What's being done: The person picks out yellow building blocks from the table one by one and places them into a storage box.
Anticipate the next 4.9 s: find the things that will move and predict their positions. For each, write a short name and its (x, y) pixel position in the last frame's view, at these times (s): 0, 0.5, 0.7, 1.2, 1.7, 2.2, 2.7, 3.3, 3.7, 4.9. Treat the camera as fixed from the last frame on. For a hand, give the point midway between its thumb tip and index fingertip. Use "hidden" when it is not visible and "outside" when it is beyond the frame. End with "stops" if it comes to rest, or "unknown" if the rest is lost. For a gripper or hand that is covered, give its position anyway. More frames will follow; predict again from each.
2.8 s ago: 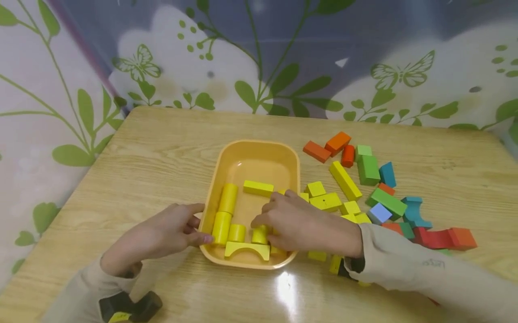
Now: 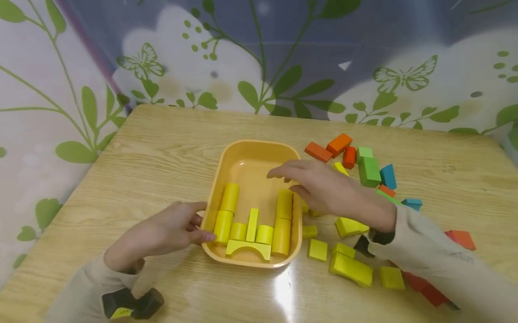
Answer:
yellow cube: (319, 188) (319, 188) (319, 188) (319, 188) (319, 188) (314, 184) (302, 169) (268, 211) (266, 217) (265, 219)
yellow cube: (309, 199) (309, 199) (309, 199) (309, 199) (309, 199) (309, 199) (309, 199) (309, 199) (309, 199) (309, 184)
right hand: (281, 185) (340, 255) (342, 265) (344, 251) (327, 210) (302, 199) (297, 178) (266, 209) (261, 205) (303, 183)

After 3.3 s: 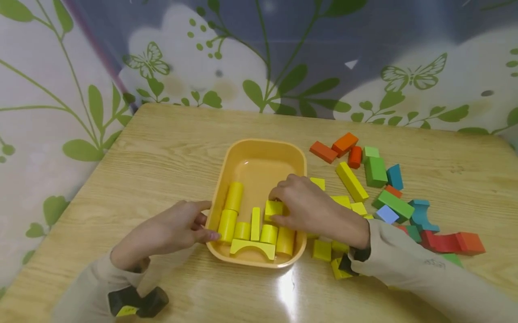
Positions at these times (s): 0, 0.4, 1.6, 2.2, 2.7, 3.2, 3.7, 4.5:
yellow cube: (318, 184) (318, 184) (316, 184) (254, 193) (245, 211) stops
right hand: (270, 209) (266, 205) (308, 183) (249, 192) (240, 206) (246, 201) (263, 201) (258, 209)

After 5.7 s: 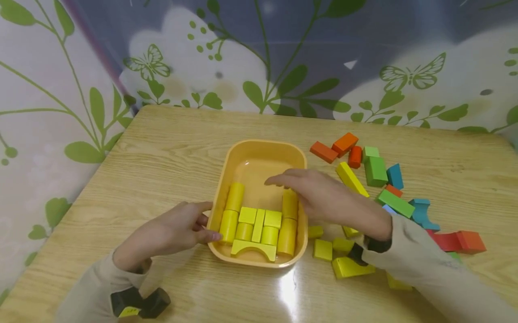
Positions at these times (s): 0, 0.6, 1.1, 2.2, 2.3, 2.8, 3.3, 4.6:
long yellow bar block: (351, 179) (351, 179) (351, 179) (351, 179) (350, 180) (339, 160) (261, 191) (261, 184)
right hand: (283, 188) (350, 221) (342, 228) (351, 197) (350, 188) (338, 171) (268, 193) (265, 183)

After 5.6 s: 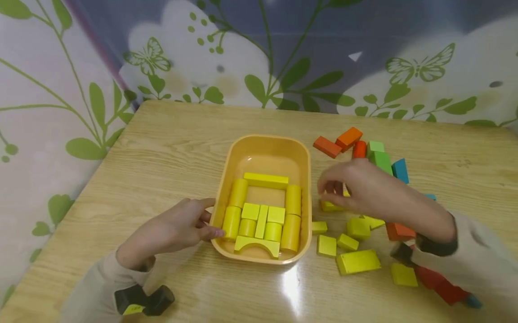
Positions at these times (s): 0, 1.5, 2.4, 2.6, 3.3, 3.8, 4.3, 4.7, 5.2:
thick yellow rectangular block: (359, 262) (267, 194) (265, 198) (265, 198) (265, 198) (265, 197) (261, 196) stops
long yellow bar block: (266, 180) (266, 180) (266, 180) (266, 180) (266, 180) (266, 180) (266, 180) (266, 180) (248, 175)
right hand: (316, 199) (266, 194) (296, 181) (330, 188) (318, 197) (279, 197) (266, 196) (272, 195) (263, 189)

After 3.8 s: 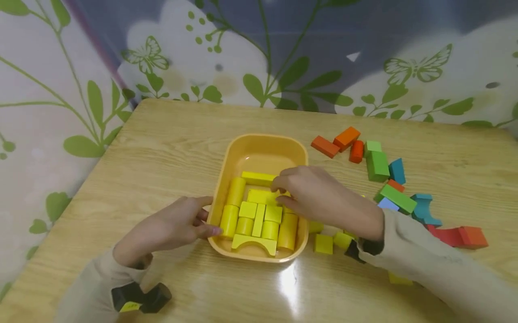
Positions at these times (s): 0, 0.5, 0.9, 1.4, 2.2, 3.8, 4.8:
long yellow bar block: (260, 179) (260, 179) (260, 179) (243, 175) (250, 168) (264, 170) (264, 170)
small yellow rectangular block: (316, 226) (316, 226) (316, 226) (316, 226) (316, 226) (318, 177) (277, 191)
right hand: (276, 196) (263, 195) (269, 194) (260, 189) (261, 188) (313, 184) (278, 191)

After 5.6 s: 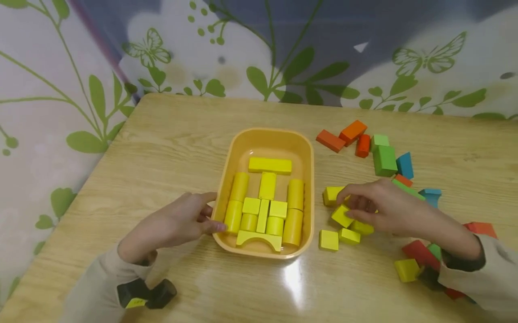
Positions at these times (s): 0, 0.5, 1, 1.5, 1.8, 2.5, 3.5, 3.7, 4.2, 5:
yellow cube: (363, 227) (361, 223) (348, 184) (284, 186) (283, 188) (281, 190) (278, 195) stops
right hand: (337, 211) (352, 217) (336, 191) (280, 186) (279, 189) (276, 191) (270, 193) (269, 193) (262, 183) (272, 179)

